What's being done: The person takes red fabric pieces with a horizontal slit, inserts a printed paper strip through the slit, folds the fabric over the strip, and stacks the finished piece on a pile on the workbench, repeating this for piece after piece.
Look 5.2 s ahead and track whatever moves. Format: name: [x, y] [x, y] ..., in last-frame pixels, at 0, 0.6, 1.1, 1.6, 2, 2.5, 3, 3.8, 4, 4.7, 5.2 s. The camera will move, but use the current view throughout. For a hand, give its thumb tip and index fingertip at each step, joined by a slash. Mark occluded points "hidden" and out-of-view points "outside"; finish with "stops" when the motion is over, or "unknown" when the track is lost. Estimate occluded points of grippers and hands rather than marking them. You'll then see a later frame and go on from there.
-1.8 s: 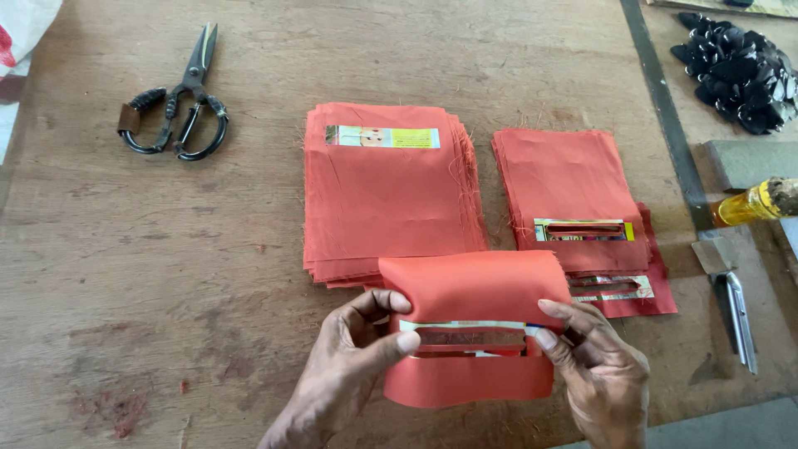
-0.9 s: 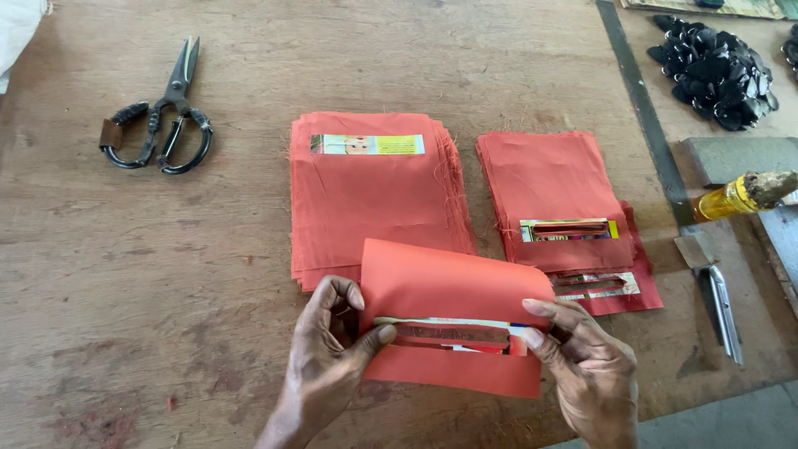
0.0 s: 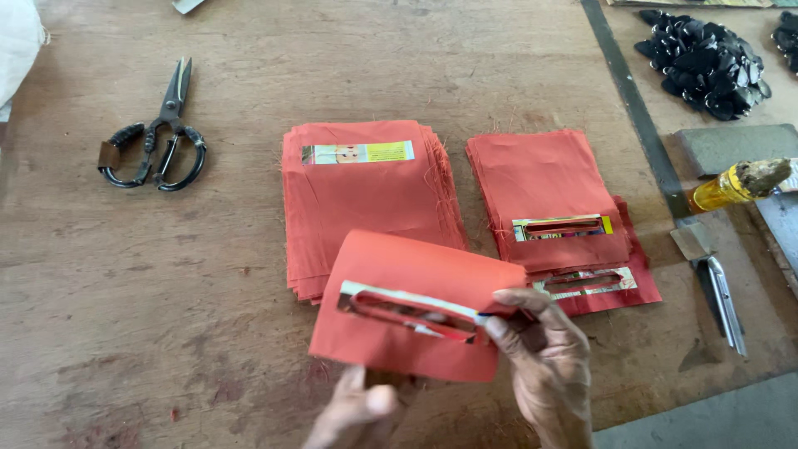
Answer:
red fabric piece with white paper strip: [415, 303] [389, 309] [387, 313] [376, 307] [372, 308] [378, 303] [382, 303] [432, 309] [447, 321] [455, 336] [495, 318]
left hand: [376, 370]/[404, 306] [408, 328]/[400, 308] [410, 334]/[399, 312] [394, 328]/[377, 298] [388, 325]/[371, 295] [410, 330]/[392, 302] [422, 331]/[410, 304] [418, 342]/[399, 302] [400, 340]/[400, 321] [382, 343]/[363, 322] [390, 263]/[420, 256]
right hand: [494, 328]/[501, 300] [447, 339]/[474, 306] [448, 330]/[474, 303] [440, 323]/[473, 288] [461, 339]/[464, 277] [435, 332]/[445, 294] [441, 331]/[441, 290] [481, 352]/[487, 316] [489, 346]/[493, 321] [533, 393]/[560, 330] [569, 345]/[569, 315]

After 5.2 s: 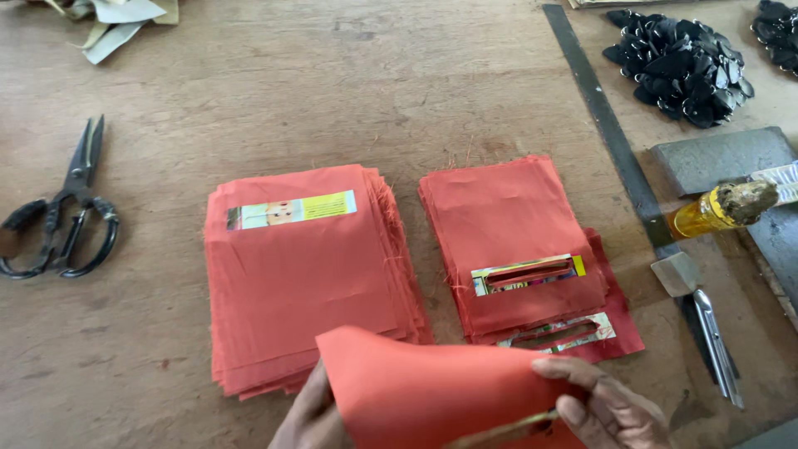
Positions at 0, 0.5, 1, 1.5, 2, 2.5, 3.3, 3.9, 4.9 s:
red fabric piece with white paper strip: [451, 397] [614, 271] [505, 248] [507, 238] stops
red fabric piece with yellow face-print strip: [309, 264] [309, 264] [309, 264] [309, 264] [303, 258] [303, 258] [317, 281] [298, 155] [384, 432]
left hand: [337, 331]/[376, 313] [492, 260]/[418, 144] [443, 272]/[429, 211] [370, 333]/[362, 316] [378, 328]/[370, 305] [340, 283]/[340, 282] [433, 417]/[422, 401] [411, 347]/[394, 302] [324, 438]/[292, 367]
right hand: [553, 389]/[551, 354] [639, 253]/[646, 213] [560, 261]/[567, 228] [504, 290]/[496, 270] [431, 293]/[424, 264] [420, 268]/[414, 257] [404, 281]/[382, 268] [332, 163]/[329, 102] [492, 435]/[491, 382]

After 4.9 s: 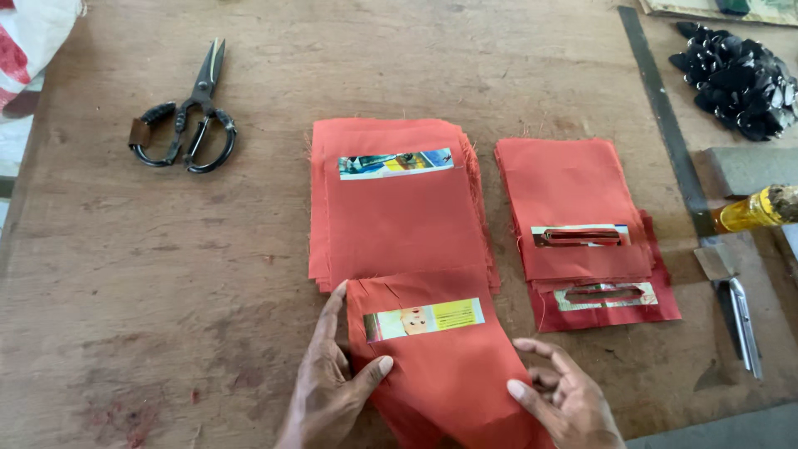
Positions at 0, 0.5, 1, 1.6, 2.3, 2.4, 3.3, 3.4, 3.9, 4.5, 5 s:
red fabric piece with yellow face-print strip: [439, 362] [429, 389] [463, 420] [432, 404] [433, 407] [433, 407] [435, 407] stops
left hand: [383, 360]/[355, 297] [392, 385]/[371, 304] [409, 435]/[412, 326] [388, 381]/[393, 359] [366, 413]/[393, 372] [362, 412]/[393, 372] [373, 411]/[396, 375] [373, 409]/[395, 376] [391, 368]/[384, 361] [397, 429]/[409, 385] [400, 431]/[411, 377]
right hand: [520, 391]/[522, 346] [444, 362]/[441, 340] [474, 414]/[477, 379] [425, 370]/[417, 357] [432, 379]/[412, 363] [432, 385]/[412, 364] [437, 406]/[413, 371] [438, 408]/[413, 371] [439, 403]/[415, 370] [454, 400]/[428, 365] [460, 404]/[432, 369]

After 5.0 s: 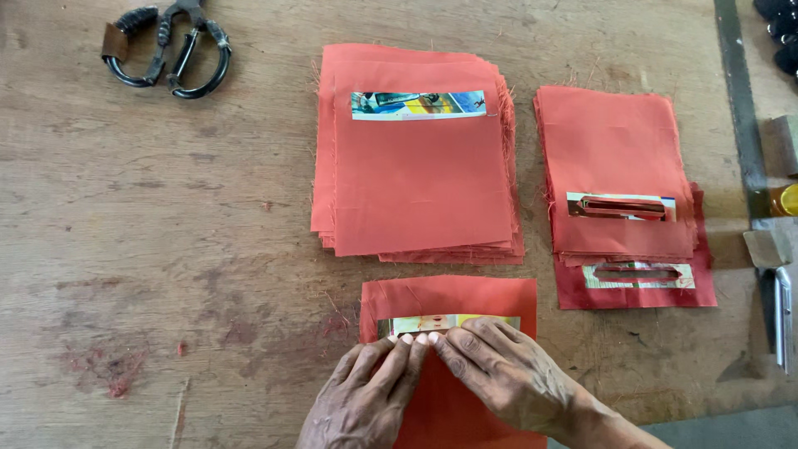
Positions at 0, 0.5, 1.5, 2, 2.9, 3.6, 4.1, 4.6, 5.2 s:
red fabric piece with yellow face-print strip: [449, 374] [447, 376] [443, 373] [435, 370] [436, 372] [441, 371] [437, 369] [448, 359] [448, 346]
left hand: [400, 393]/[415, 340] [404, 392]/[413, 339] [407, 375]/[401, 324] [443, 390]/[455, 337] [448, 388]/[460, 332] [426, 378]/[440, 328] [361, 361]/[342, 330] [419, 397]/[423, 377] [362, 388]/[349, 353]
right hand: [467, 372]/[441, 335] [476, 375]/[451, 339] [494, 343]/[475, 327] [500, 371]/[478, 331] [507, 368]/[483, 329] [509, 364]/[499, 340] [488, 334]/[508, 314] [445, 387]/[421, 296] [379, 408]/[354, 385]

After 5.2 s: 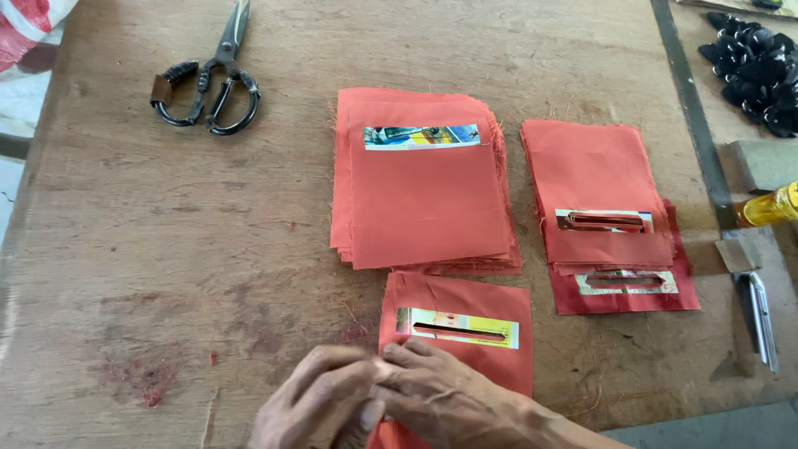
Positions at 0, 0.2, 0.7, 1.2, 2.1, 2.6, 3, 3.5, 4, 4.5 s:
red fabric piece with yellow face-print strip: [456, 355] [413, 367] [488, 322] [474, 313] [469, 307] [469, 311] stops
left hand: [379, 394]/[366, 363] [362, 379]/[353, 298] [385, 329]/[364, 239] [405, 291]/[407, 264] [425, 367]/[429, 352] [401, 381]/[422, 357] [402, 389]/[423, 361] [404, 390]/[422, 361] [423, 356]/[424, 344] [411, 421]/[429, 377]
right hand: [393, 420]/[368, 399] [427, 377]/[424, 367] [591, 287]/[616, 242] [546, 284]/[566, 266] [461, 369]/[445, 348] [469, 392]/[447, 351] [474, 404]/[448, 357] [474, 408]/[449, 361] [473, 402]/[450, 361] [484, 408]/[459, 363]

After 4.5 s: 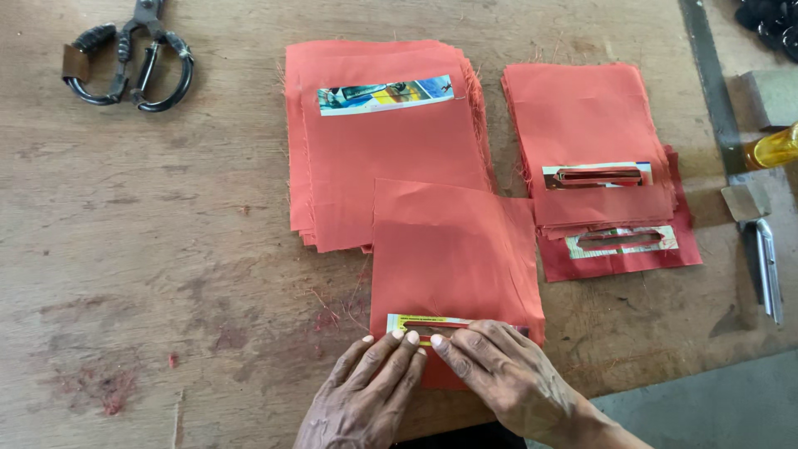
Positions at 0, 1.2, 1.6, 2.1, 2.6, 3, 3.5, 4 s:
red fabric piece with yellow face-print strip: [455, 284] [449, 288] [447, 289] [443, 297] [466, 270] [475, 272] [495, 281] [483, 284]
left hand: [400, 396]/[416, 350] [410, 383]/[427, 337] [379, 388]/[391, 340] [464, 426]/[481, 401] [474, 366]/[476, 315] [432, 308]/[412, 273] [422, 299]/[424, 279] [423, 300]/[400, 278]
right hand: [472, 379]/[444, 336] [515, 385]/[490, 341] [524, 370]/[514, 340] [530, 339]/[528, 331] [566, 325]/[556, 308] [558, 319]/[587, 272] [576, 303]/[599, 256] [565, 315]/[581, 272]

